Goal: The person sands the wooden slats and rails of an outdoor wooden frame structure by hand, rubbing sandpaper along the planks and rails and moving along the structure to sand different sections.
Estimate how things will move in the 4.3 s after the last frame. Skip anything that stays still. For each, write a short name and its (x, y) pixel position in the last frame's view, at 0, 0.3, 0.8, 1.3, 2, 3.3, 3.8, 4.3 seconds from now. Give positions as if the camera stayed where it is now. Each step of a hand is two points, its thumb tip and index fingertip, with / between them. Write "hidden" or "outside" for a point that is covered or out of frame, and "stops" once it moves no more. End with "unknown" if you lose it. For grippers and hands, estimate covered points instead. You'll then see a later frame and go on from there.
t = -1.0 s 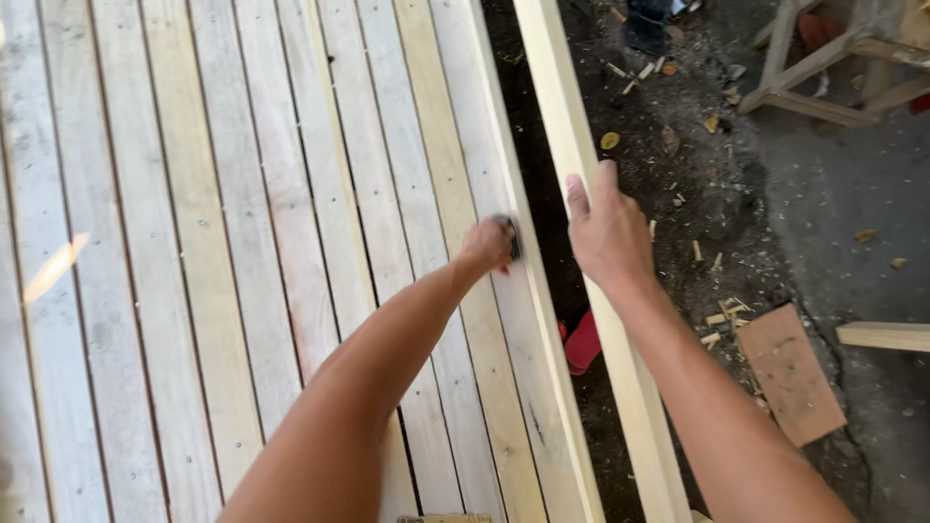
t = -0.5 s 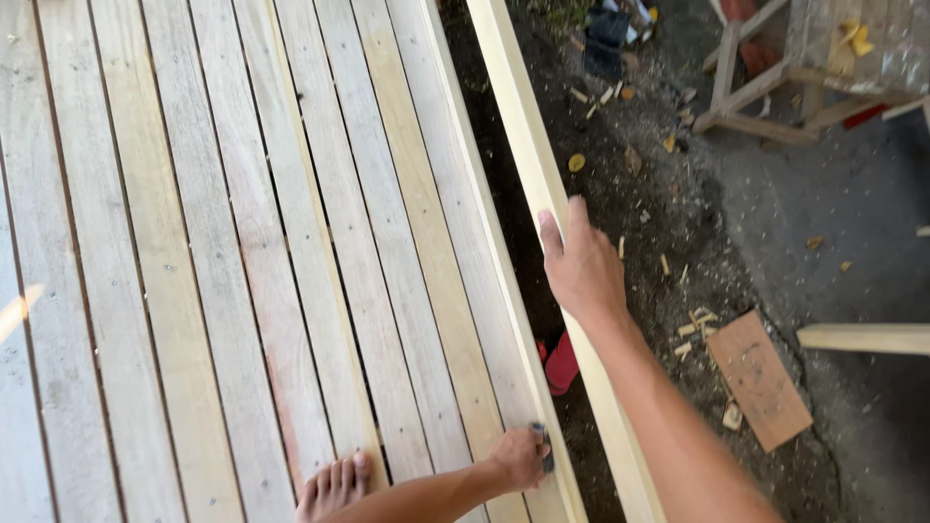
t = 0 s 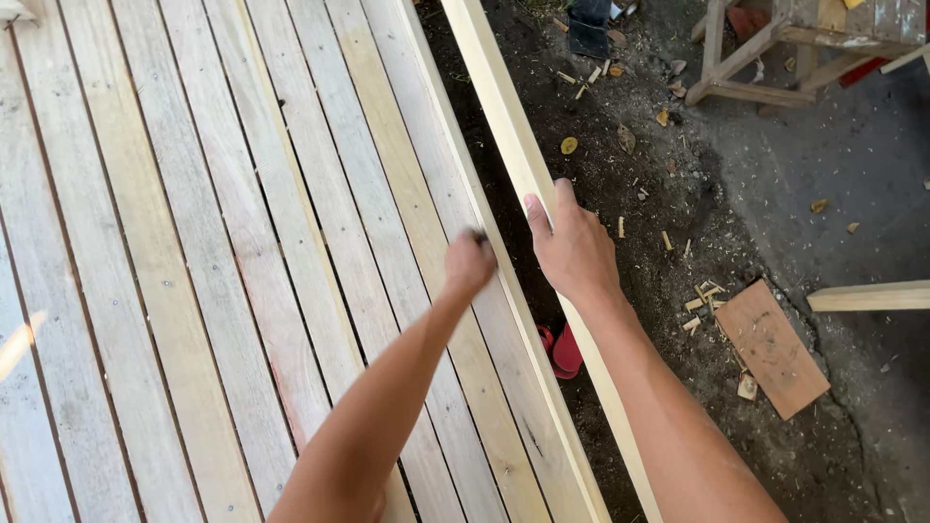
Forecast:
dark folded sandpaper: (480, 240) (536, 393) (454, 207) (500, 340) (498, 327) (532, 376) (449, 261) (477, 266)
left hand: (492, 243)/(485, 243) (532, 377)/(537, 373) (459, 201)/(459, 201) (487, 317)/(494, 318) (493, 317)/(493, 313) (524, 382)/(517, 377) (454, 242)/(449, 248) (485, 248)/(484, 252)
right hand: (531, 197)/(553, 208) (529, 199)/(550, 203) (521, 204)/(541, 218) (517, 207)/(537, 221) (493, 212)/(515, 235) (511, 203)/(522, 217) (523, 214)/(547, 205) (491, 245)/(502, 230)

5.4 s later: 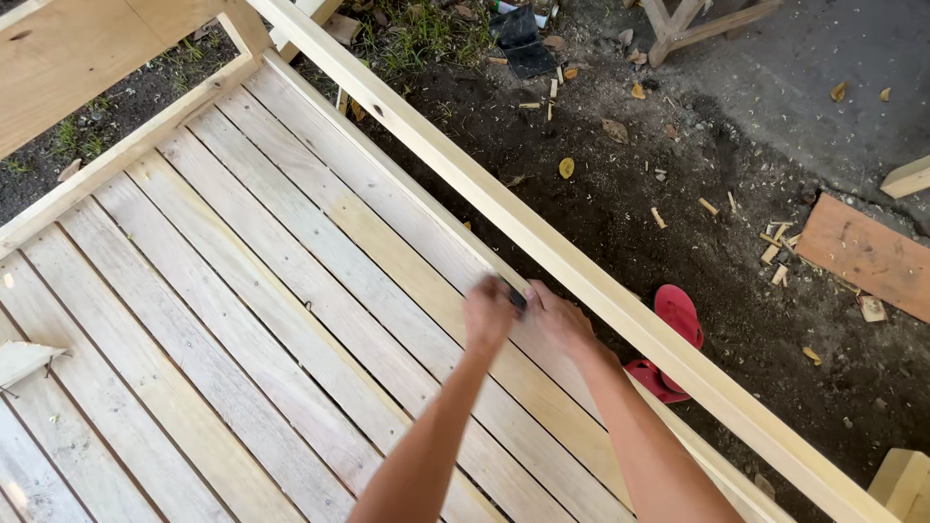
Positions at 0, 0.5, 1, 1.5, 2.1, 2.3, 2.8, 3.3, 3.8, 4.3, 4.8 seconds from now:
dark folded sandpaper: (513, 298) (514, 303) (439, 234) (493, 283) (538, 330) (461, 248) (501, 285) (476, 261) (395, 184) (475, 269) (361, 147)
left hand: (500, 282)/(504, 288) (506, 294)/(510, 300) (433, 227)/(435, 227) (483, 274)/(488, 274) (514, 309)/(520, 307) (451, 244)/(454, 244) (491, 281)/(494, 281) (460, 244)/(464, 251) (380, 174)/(382, 176) (467, 254)/(468, 256) (364, 149)/(370, 153)
right hand: (528, 290)/(534, 281) (524, 291)/(529, 286) (511, 285)/(514, 272) (508, 275)/(506, 263) (507, 269)/(503, 261) (506, 270)/(504, 259) (507, 262)/(504, 258) (512, 258)/(518, 261) (507, 264)/(518, 266) (478, 236)/(482, 236) (462, 219)/(470, 223)

